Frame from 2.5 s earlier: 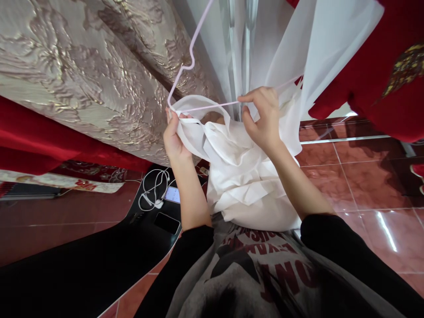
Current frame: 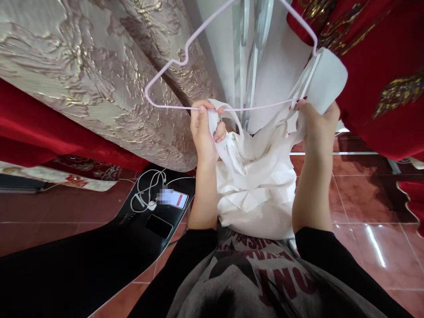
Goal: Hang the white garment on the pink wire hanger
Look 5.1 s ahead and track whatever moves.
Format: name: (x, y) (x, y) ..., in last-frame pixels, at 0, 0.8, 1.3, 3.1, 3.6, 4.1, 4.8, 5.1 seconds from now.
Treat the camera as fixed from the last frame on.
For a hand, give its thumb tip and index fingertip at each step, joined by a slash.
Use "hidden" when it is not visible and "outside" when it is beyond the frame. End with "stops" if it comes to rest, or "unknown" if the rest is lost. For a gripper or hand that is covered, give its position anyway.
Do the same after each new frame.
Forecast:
pink wire hanger: (242, 109) (244, 109) (256, 109) (268, 97) (275, 100) (250, 99) (250, 112) (250, 112)
left hand: (202, 105)/(211, 112) (200, 104)/(208, 112) (215, 108)/(221, 114) (206, 74)/(218, 62) (197, 75)/(212, 65) (203, 83)/(187, 54) (215, 119)/(215, 121) (223, 119)/(220, 116)
right hand: (301, 104)/(305, 100) (387, 43)/(396, 30) unknown

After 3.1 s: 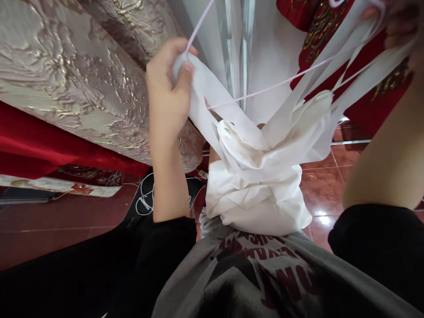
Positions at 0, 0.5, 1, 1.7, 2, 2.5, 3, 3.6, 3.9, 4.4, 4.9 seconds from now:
white garment: (255, 168) (256, 167) (252, 165) (249, 172) (249, 173) (250, 173) (250, 176) (247, 172) (251, 176) (250, 172) (247, 172)
pink wire hanger: (258, 92) (266, 94) (241, 96) (242, 109) (243, 109) (245, 109) (244, 110) (243, 111) (237, 106) (242, 104) (242, 106)
left hand: (192, 73)/(201, 59) (183, 75)/(197, 63) (190, 83)/(169, 54) (206, 119)/(207, 121) (215, 118)/(212, 115) (222, 124)/(222, 126) (212, 105)/(208, 110) (162, 127)/(165, 113) (189, 112)/(207, 109) (188, 112)/(208, 115) (191, 112)/(205, 114)

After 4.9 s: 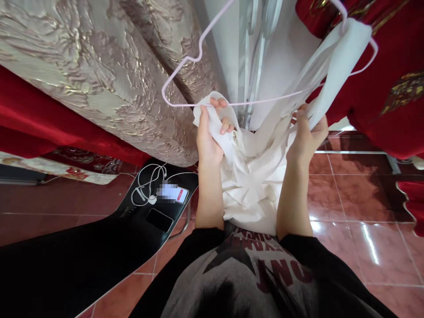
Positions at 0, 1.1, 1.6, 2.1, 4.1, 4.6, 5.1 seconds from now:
white garment: (253, 170) (264, 168) (263, 168) (254, 172) (260, 162) (260, 163) (258, 166)
pink wire hanger: (258, 102) (271, 101) (268, 103) (261, 106) (272, 94) (265, 84) (255, 102)
left hand: (208, 102)/(219, 107) (204, 103)/(220, 108) (203, 105)/(215, 108) (206, 106)/(220, 109) (205, 56)/(177, 66) (207, 72)/(188, 48) unknown
right hand: (302, 112)/(302, 108) (373, 62)/(358, 68) outside (271, 96)/(269, 95) unknown

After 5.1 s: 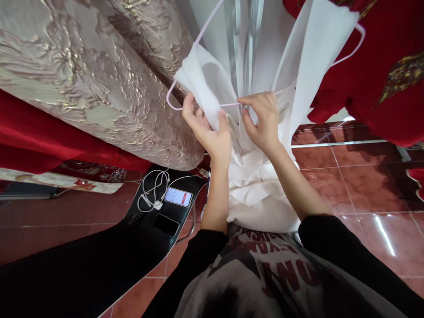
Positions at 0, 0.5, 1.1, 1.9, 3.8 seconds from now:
right hand: (243, 109)/(237, 103) (244, 110)/(240, 108) (245, 110)/(239, 108) (285, 111)/(302, 92) (422, 52)/outside

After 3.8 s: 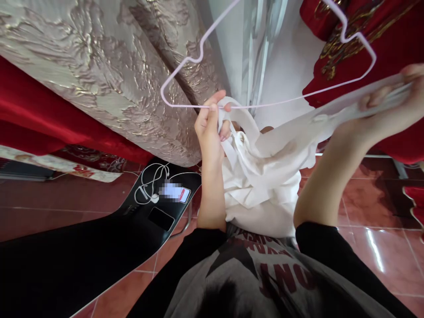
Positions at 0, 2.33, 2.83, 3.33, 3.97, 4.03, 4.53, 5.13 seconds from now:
pink wire hanger: (262, 105) (274, 98) (276, 88) (269, 89) (261, 106) stops
left hand: (213, 101)/(224, 94) (210, 49)/(221, 60) (206, 59)/(213, 61) (230, 96)/(201, 73) (235, 103)/(229, 106) (236, 103)/(229, 106) (240, 107)/(222, 105) (252, 122)/(236, 105)

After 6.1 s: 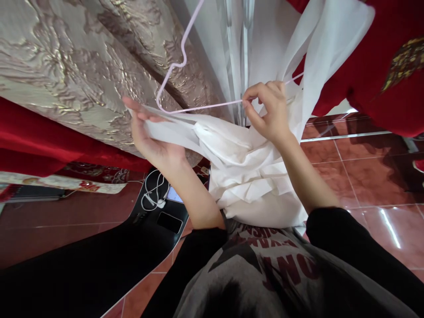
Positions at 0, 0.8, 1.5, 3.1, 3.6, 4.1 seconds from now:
white garment: (252, 163) (254, 159) (255, 160) (253, 160) (259, 158) (252, 165)
left hand: (140, 121)/(137, 98) (174, 105)/(199, 102) (172, 106)/(199, 104) (178, 106)/(195, 104) (180, 102)/(197, 102) (191, 104)/(205, 102)
right hand: (245, 103)/(244, 105) (324, 80)/(322, 55) (312, 101)/(309, 93) (327, 51)/(313, 66) outside (264, 76)/(265, 83)

